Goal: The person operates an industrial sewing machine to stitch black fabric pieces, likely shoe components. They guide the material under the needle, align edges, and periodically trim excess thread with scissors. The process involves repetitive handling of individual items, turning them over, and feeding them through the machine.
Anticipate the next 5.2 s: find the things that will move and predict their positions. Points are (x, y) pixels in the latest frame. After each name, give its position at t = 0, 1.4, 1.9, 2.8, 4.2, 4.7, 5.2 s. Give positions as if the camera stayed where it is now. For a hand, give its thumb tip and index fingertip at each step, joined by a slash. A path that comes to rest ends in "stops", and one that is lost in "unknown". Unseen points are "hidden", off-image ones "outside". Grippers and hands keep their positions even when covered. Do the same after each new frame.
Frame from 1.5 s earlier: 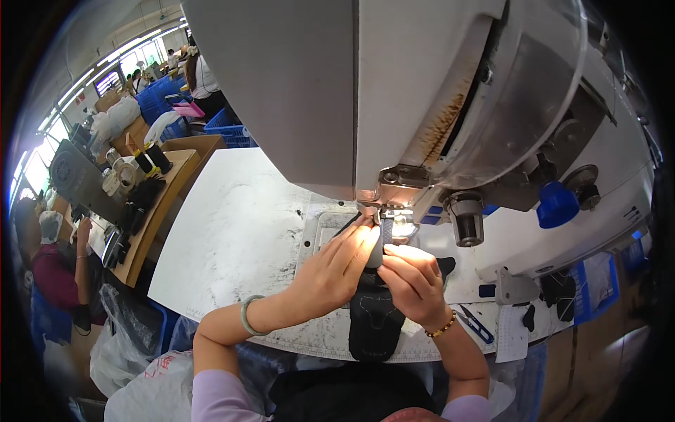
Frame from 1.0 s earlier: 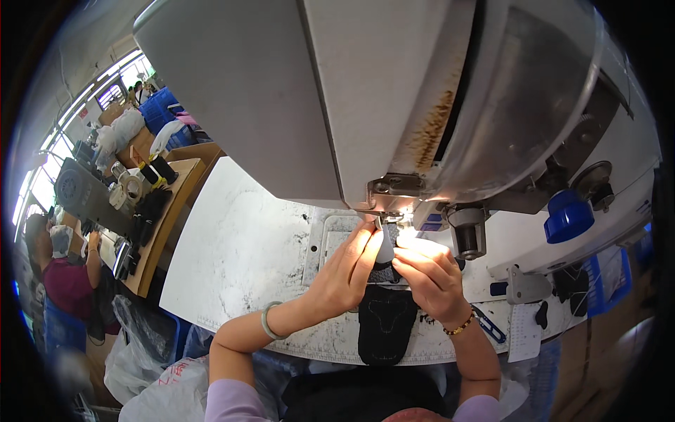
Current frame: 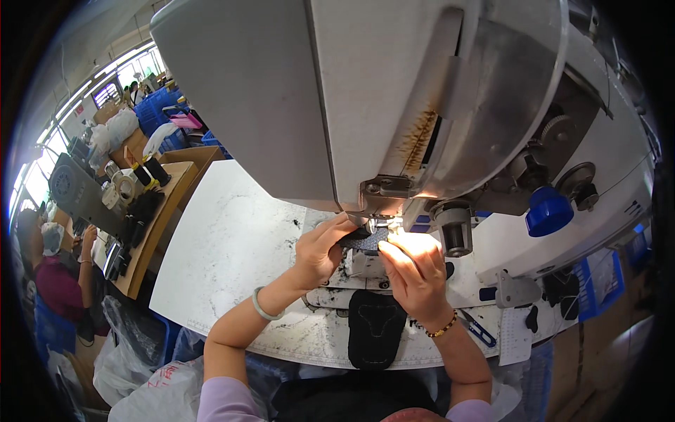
black mesh shoe tongue: (364, 238) (344, 245) (346, 255) (380, 266) (361, 253) (365, 251) (269, 255)
left hand: (346, 235)/(355, 224) (345, 214)/(359, 212) (349, 236)/(356, 222) (377, 258)/(367, 242) (350, 221)/(359, 222) (343, 212)/(352, 212) (260, 236)/(257, 234)
right hand: (386, 260)/(382, 249) (385, 259)/(385, 245) (382, 271)/(372, 261) (415, 259)/(409, 252) (400, 266)/(387, 252) (440, 249)/(436, 237) (446, 272)/(445, 260)

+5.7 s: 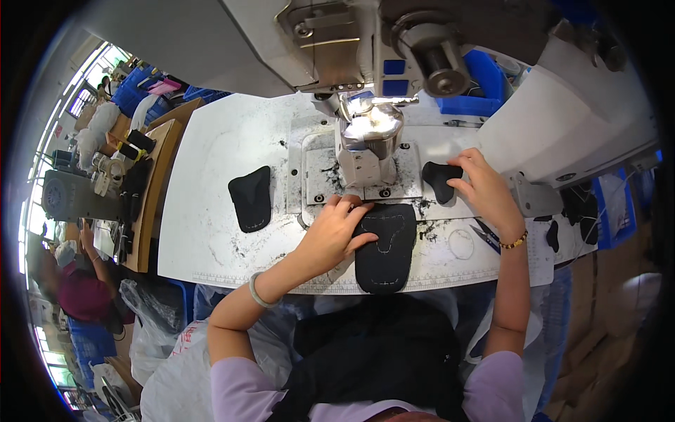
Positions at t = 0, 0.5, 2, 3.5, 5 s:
black mesh shoe tongue: (384, 247) (382, 241) (362, 197) (344, 155) (336, 139)
small black T-shaped patch: (441, 179) (443, 180) (369, 184) (323, 130) (324, 130)
left hand: (372, 239)/(370, 207) (363, 216)/(359, 201) (361, 183)/(369, 180) (332, 120)/(341, 115) (332, 122)/(342, 125)
right hand: (454, 182)/(457, 168) (453, 177)/(458, 168) (384, 179)/(403, 168) (387, 172)/(358, 141) (401, 167)/(383, 147)

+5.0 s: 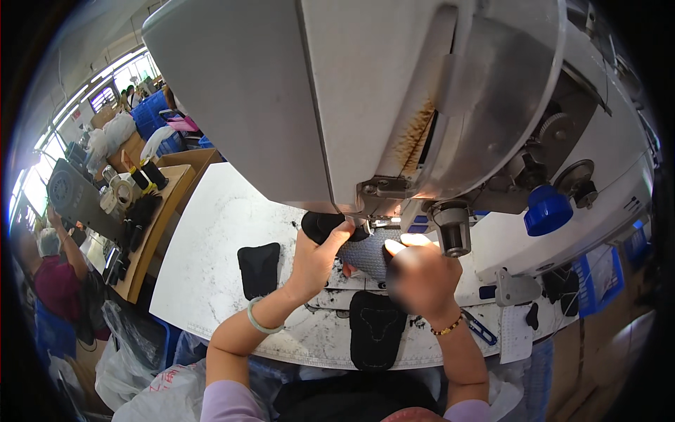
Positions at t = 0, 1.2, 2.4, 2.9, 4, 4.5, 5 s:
black mesh shoe tongue: (359, 248) (349, 246) (350, 250) (358, 248) (351, 239) (354, 236) (353, 233)
small black T-shaped patch: (340, 227) (338, 238) (351, 250) (360, 249) (355, 238) (356, 235) (352, 231)
left hand: (349, 222)/(357, 225) (346, 220)/(352, 209) (350, 238)/(351, 233) (363, 243)/(363, 240) (365, 241)/(357, 224) (357, 229)/(362, 229) (346, 228)/(355, 224)
right hand: (401, 265)/(389, 250) (403, 256)/(383, 244) (387, 268)/(375, 260) (405, 255)/(395, 250) (394, 259)/(386, 253) (386, 262)/(373, 252) (381, 251)/(386, 245)

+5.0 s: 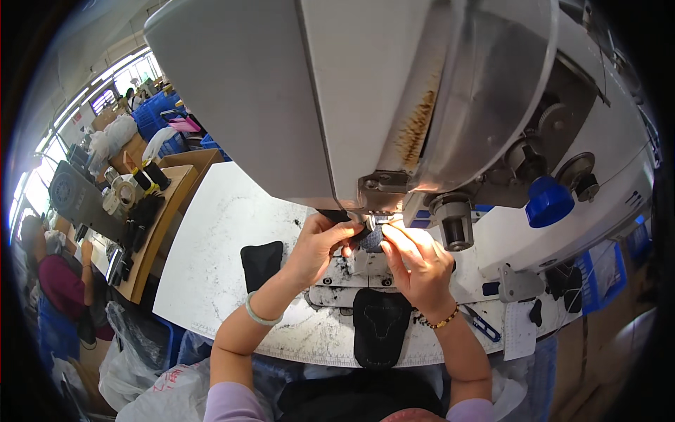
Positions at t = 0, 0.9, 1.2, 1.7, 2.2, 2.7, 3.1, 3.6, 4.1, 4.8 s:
black mesh shoe tongue: (356, 230) (340, 228) (338, 230) (337, 234) (334, 249) (337, 254) (336, 239) (337, 228) (321, 237) (329, 245)
small black T-shaped patch: (355, 228) (342, 223) (342, 224) (340, 228) (354, 248) (361, 249) (360, 236) (355, 231) (351, 227) (349, 223)
left hand: (349, 225)/(359, 221) (351, 225)/(361, 224) (352, 227)/(360, 226) (319, 205)/(345, 212) (355, 250)/(363, 243) (362, 252)/(370, 249) (349, 234)/(361, 227) (343, 222)/(357, 221) (339, 225)/(357, 238) (328, 205)/(341, 206)
right hand: (385, 247)/(389, 242) (383, 258)/(378, 244) (388, 254)/(385, 242) (386, 251)/(386, 238) (381, 269)/(374, 264) (398, 264)/(393, 263) (394, 259)/(385, 251) (390, 253)/(384, 240) (384, 254)/(382, 239) (385, 254)/(381, 238)

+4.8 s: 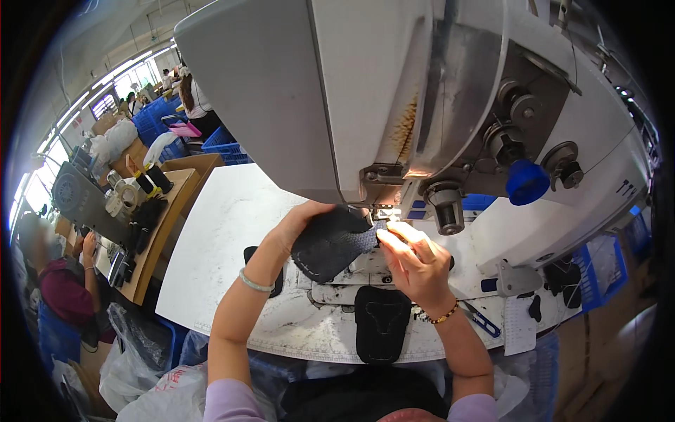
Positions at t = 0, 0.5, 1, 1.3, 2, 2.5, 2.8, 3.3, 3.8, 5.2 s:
black mesh shoe tongue: (332, 243) (347, 247) (351, 252) (358, 254) (383, 257) (374, 250) (369, 247) (368, 243) (365, 299) (261, 274)
small black T-shaped patch: (351, 222) (349, 227) (346, 234) (351, 236) (364, 245) (351, 230) (351, 223) (354, 222) (362, 290) (261, 266)
left hand: (331, 205)/(344, 207) (350, 227)/(357, 214) (350, 233)/(356, 227) (350, 236)/(359, 232) (378, 250)/(376, 240) (365, 234)/(364, 224) (355, 223)/(366, 224) (349, 213)/(356, 210) (347, 290)/(352, 279) (303, 299)/(301, 291)
right hand: (386, 251)/(382, 235) (388, 253)/(383, 242) (388, 264)/(376, 252) (396, 264)/(382, 250) (421, 251)/(409, 241) (419, 252)/(403, 242) (408, 256)/(394, 244) (414, 240)/(419, 255) (379, 291)/(379, 279) (462, 289)/(462, 280)

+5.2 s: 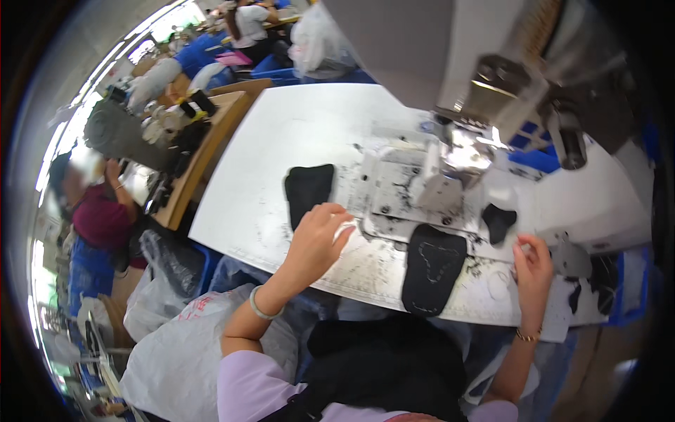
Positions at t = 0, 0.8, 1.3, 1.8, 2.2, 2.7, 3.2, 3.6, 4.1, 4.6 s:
black mesh shoe tongue: (432, 268) (442, 269) (452, 242) (446, 240) (446, 236) (445, 223) (438, 228) (427, 195) (443, 176) (446, 173)
small black T-shaped patch: (498, 222) (502, 220) (449, 244) (448, 229) (450, 225) (441, 206) (431, 199) (405, 169) (417, 138) (422, 140)
left hand: (350, 230)/(349, 220) (422, 255)/(420, 242) (422, 207)/(425, 201) (437, 226)/(443, 221) (439, 222)/(443, 220) (430, 200)/(436, 194) (423, 192)/(427, 193) (404, 163)/(414, 163) (423, 137)/(425, 133) (422, 145)/(425, 145)
right hand: (516, 251)/(518, 241) (504, 225)/(512, 213) (452, 237)/(464, 231) (451, 225)/(471, 221) (451, 223)/(472, 215) (464, 239)/(436, 245) (444, 240)/(435, 221) (442, 211)/(423, 185) (458, 204)/(439, 167) (449, 208)/(440, 168)

